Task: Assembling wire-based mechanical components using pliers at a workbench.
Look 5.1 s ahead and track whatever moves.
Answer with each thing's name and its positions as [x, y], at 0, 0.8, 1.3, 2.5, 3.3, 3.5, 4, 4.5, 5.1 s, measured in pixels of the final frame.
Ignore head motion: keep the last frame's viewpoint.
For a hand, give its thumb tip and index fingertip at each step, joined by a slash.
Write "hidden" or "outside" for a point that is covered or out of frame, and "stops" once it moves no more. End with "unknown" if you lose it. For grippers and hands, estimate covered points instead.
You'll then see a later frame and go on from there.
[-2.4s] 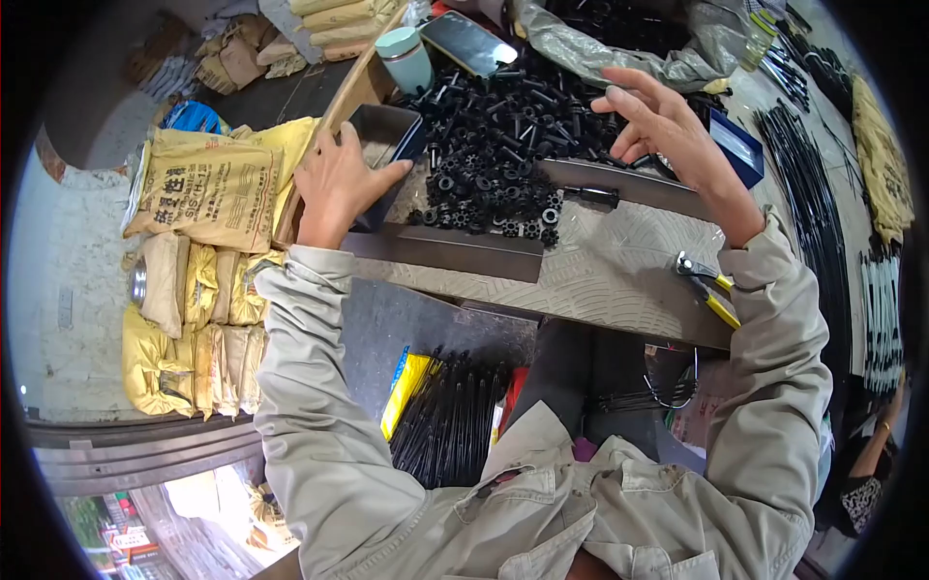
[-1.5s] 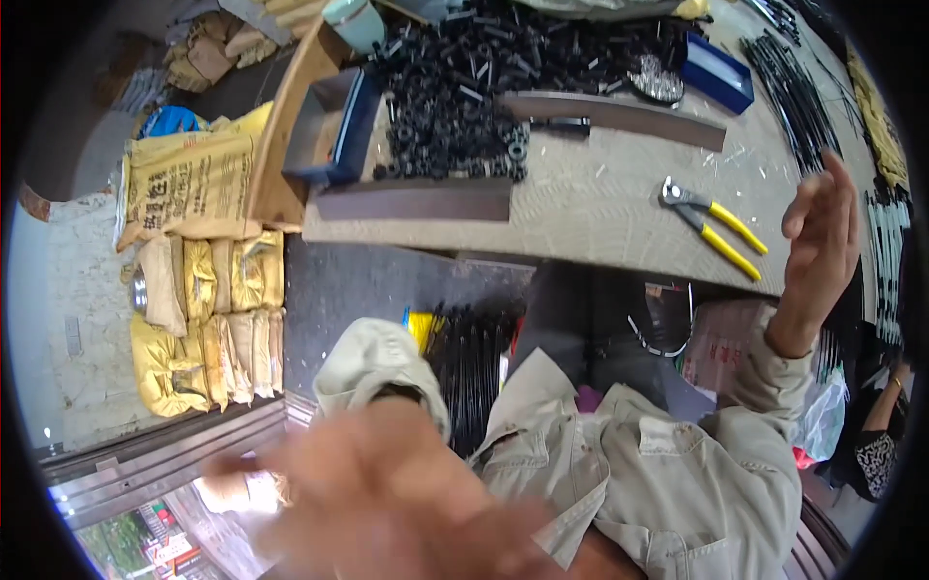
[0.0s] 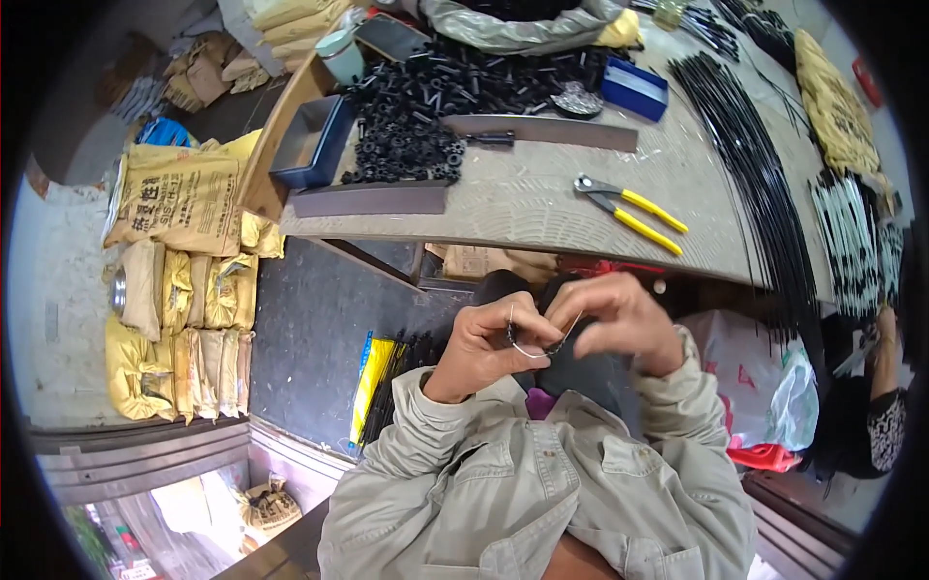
black umbrella rib bundle threaded on a wire loop: [543, 345] [529, 325] [647, 267] [656, 258] [620, 248] [619, 251] [589, 283] [526, 320] [531, 332]
black plastic umbrella hub: hidden [481, 156] [650, 228] [665, 230] [638, 228] [637, 227] [599, 259] [537, 307] [522, 323]
left hand: [551, 364]/[549, 338] [541, 330]/[544, 310] [658, 274]/[656, 251] [669, 269]/[665, 251] [632, 247]/[625, 218] [630, 245]/[623, 212] [595, 271]/[589, 246] [531, 321]/[536, 300] [515, 329]/[512, 315]
right hand: [568, 334]/[559, 322] [495, 169]/[482, 146] [658, 231]/[652, 224] [678, 228]/[680, 226] [653, 239]/[660, 221] [648, 237]/[659, 223] [605, 282]/[610, 273] [534, 340]/[553, 314] [526, 340]/[547, 304]

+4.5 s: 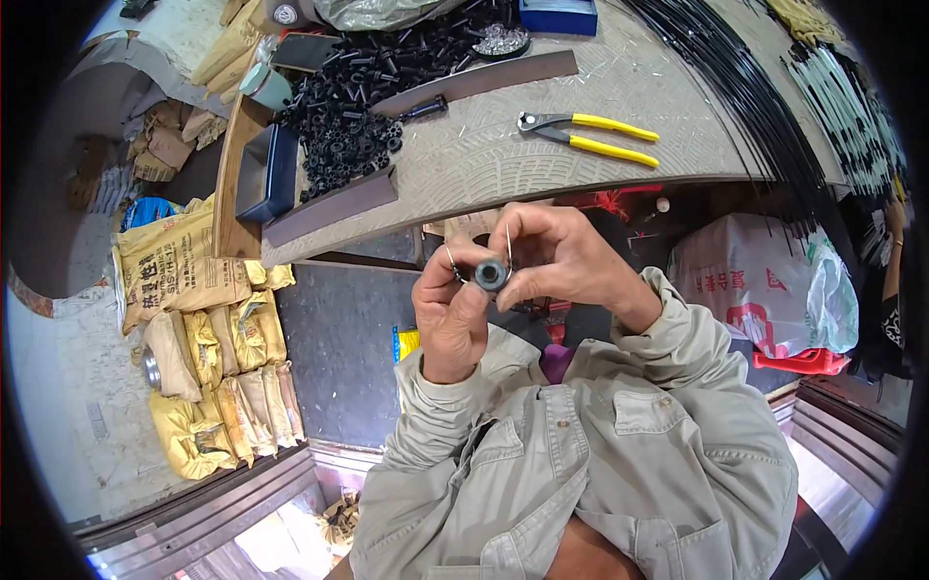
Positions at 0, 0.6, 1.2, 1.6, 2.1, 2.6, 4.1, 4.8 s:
black umbrella rib bundle threaded on a wire loop: [491, 287] [506, 295] [478, 280] [492, 304] [517, 307] [518, 289] [498, 296] [523, 332]
black plastic umbrella hub: [491, 273] [485, 292] [453, 283] [466, 305] [496, 305] [502, 281] [484, 289] [510, 329]
yellow-handled cutting pliers: [576, 132] [576, 132] [576, 132] [576, 132] [576, 132] [576, 132] [581, 285] [603, 319]
left hand: [480, 291]/[489, 265] [477, 300]/[475, 287] [466, 293]/[453, 257] [488, 312]/[472, 277] [528, 315]/[516, 286] [512, 295]/[527, 271] [488, 306]/[502, 278] [548, 367]/[548, 292]
right hand: [500, 308]/[513, 275] [496, 308]/[503, 265] [502, 294]/[501, 264] [506, 298]/[490, 280] [535, 297]/[529, 288] [557, 233]/[554, 200] [590, 275]/[578, 253] [641, 340]/[611, 294]

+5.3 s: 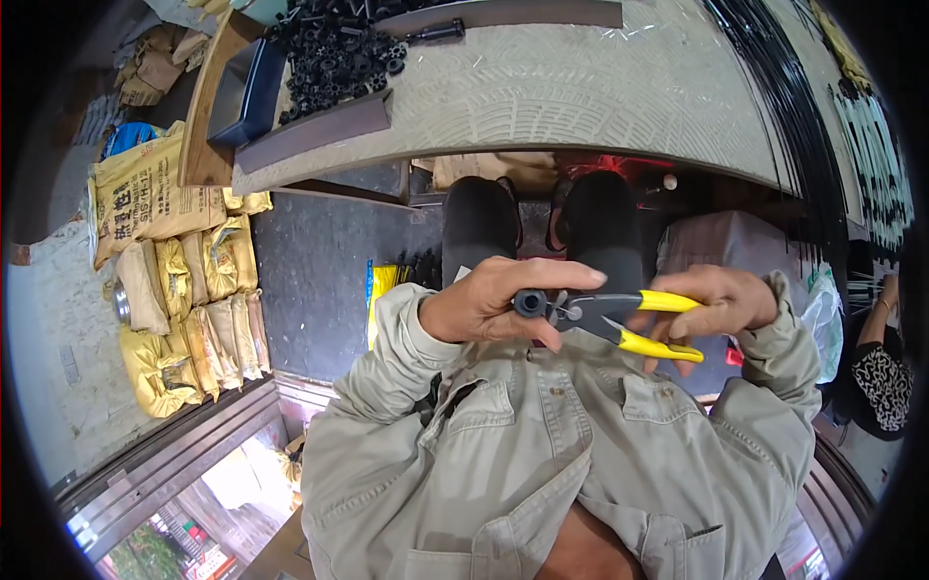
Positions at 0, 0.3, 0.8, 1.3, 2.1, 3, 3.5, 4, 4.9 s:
black umbrella rib bundle threaded on a wire loop: [543, 307] [534, 280] [481, 238] [504, 246] [462, 211] [502, 252] [476, 251] [464, 250] [477, 252]
black plastic umbrella hub: [528, 303] [519, 276] [471, 231] [498, 237] [452, 203] [490, 243] [464, 243] [446, 241] [461, 238]
yellow-handled cutting pliers: [626, 318] [607, 266] [619, 180] outside outside [594, 168] [573, 177] [561, 227] [587, 239]
left hand: [549, 355]/[578, 267] [567, 321]/[561, 243] [469, 246]/[500, 190] [495, 248]/[530, 208] [436, 209]/[494, 185] [472, 270]/[520, 215] [450, 266]/[492, 218] [429, 263]/[479, 219] [439, 252]/[510, 210]
right hand: [677, 345]/[634, 317] [637, 293]/[620, 250] [608, 217]/[597, 221] outside outside [514, 247]/[524, 231] [486, 242]/[491, 228] [605, 226]/[575, 191] [643, 275]/[608, 249]

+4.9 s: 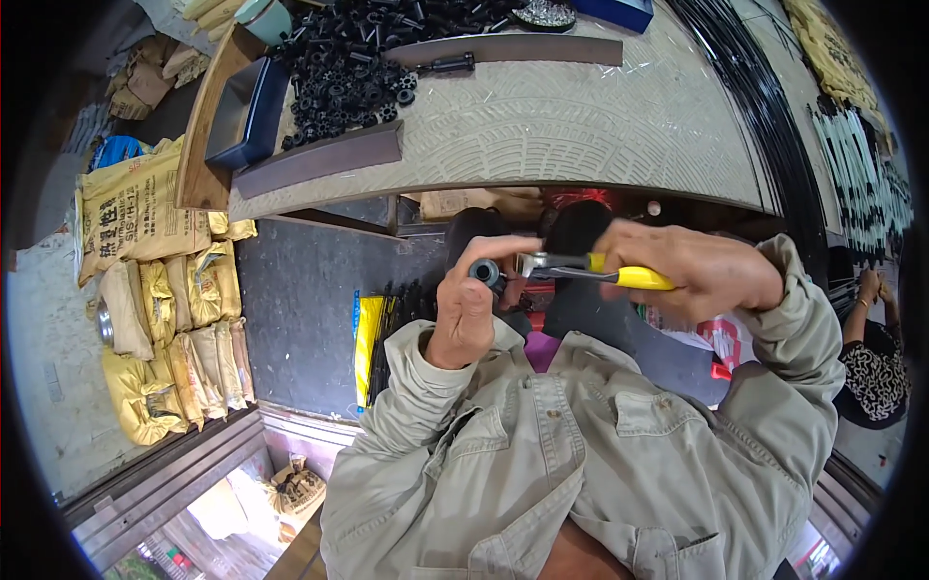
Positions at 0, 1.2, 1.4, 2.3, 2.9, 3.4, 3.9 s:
black umbrella rib bundle threaded on a wire loop: [499, 284] [395, 333] hidden hidden hidden hidden hidden
yellow-handled cutting pliers: [601, 270] [674, 106] stops
bundle of long black umbrella ribs: hidden hidden hidden hidden [758, 87] [785, 84] [806, 30]
left hand: [468, 286]/[525, 243] [387, 296]/[369, 275] [410, 297]/[382, 282] [534, 295]/[530, 284] stops
right hand: [649, 300]/[619, 278] [725, 123]/[727, 96] [727, 124]/[740, 96] [737, 105]/[736, 106] [752, 78]/[760, 87] [768, 68]/[773, 73] unknown

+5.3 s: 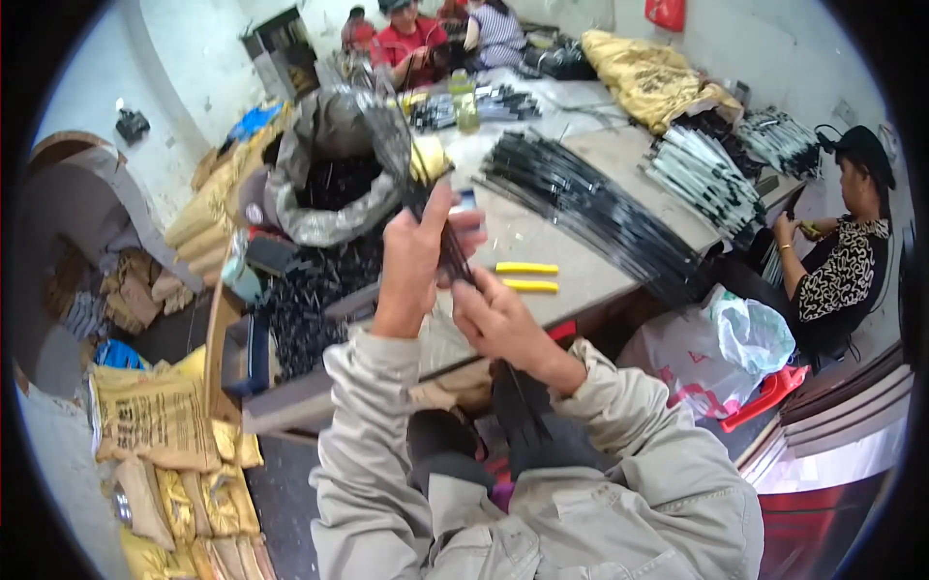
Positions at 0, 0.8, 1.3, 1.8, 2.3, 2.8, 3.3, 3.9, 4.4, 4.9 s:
bundle of long black umbrella ribs: [453, 254] [422, 276] [450, 303] [446, 284] [431, 351] [443, 355] [440, 361] [440, 362] [434, 364] [432, 361]
left hand: [439, 189]/[459, 200] [429, 274]/[445, 247] [386, 306]/[361, 283] [437, 356]/[440, 346] [384, 319]/[379, 270] [435, 366]/[438, 327] [436, 367]/[448, 332] [436, 365]/[445, 330] [433, 369]/[435, 328] [433, 378]/[438, 328]
right hand: [456, 285]/[448, 272] [453, 295]/[449, 295] [456, 330]/[442, 334] [470, 348]/[456, 362] [457, 410]/[446, 411] [467, 386]/[464, 370] [495, 412]/[491, 408] [414, 179]/[409, 198] [458, 204]/[456, 206] [456, 207]/[454, 208]

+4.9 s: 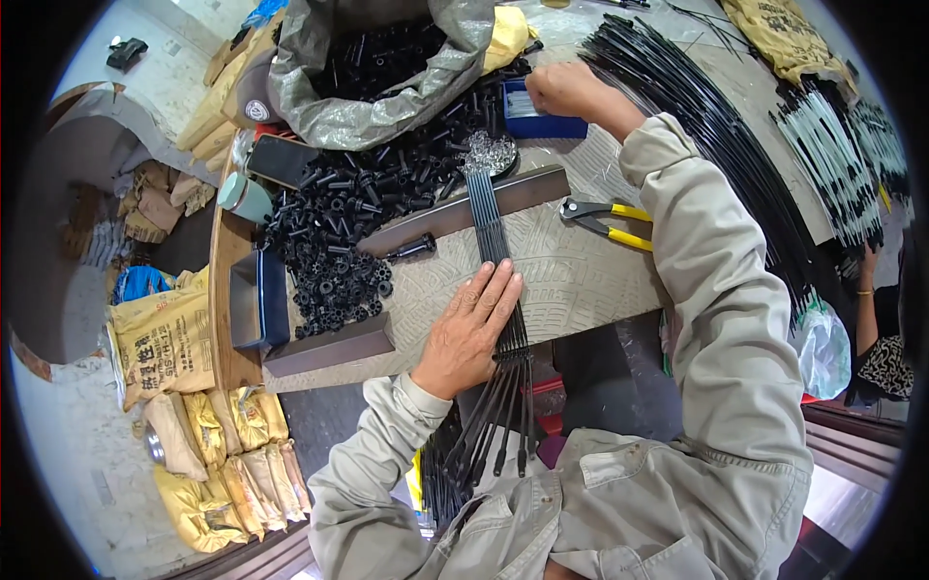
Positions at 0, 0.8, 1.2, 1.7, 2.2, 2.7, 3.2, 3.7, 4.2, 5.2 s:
bundle of long black umbrella ribs: [507, 322] [510, 326] [508, 331] [507, 334] [505, 337] [504, 340] [501, 342] [511, 335] [513, 323] [521, 340]
thin silver wire: hidden [482, 168] [485, 172] [484, 171] [481, 169] [481, 167] [474, 170] [502, 170] [494, 164] [490, 183]
left hand: [503, 340]/[519, 279] [505, 330]/[517, 277] [490, 326]/[510, 280] unknown
right hand: [544, 99]/[542, 100] [506, 173]/[500, 170] [512, 163]/[504, 163] [511, 164]/[502, 164] [515, 169]/[499, 165] [511, 166]/[496, 164] [500, 165]/[487, 165] [528, 157]/[526, 153] [512, 160]/[506, 153] [527, 164]/[515, 165]

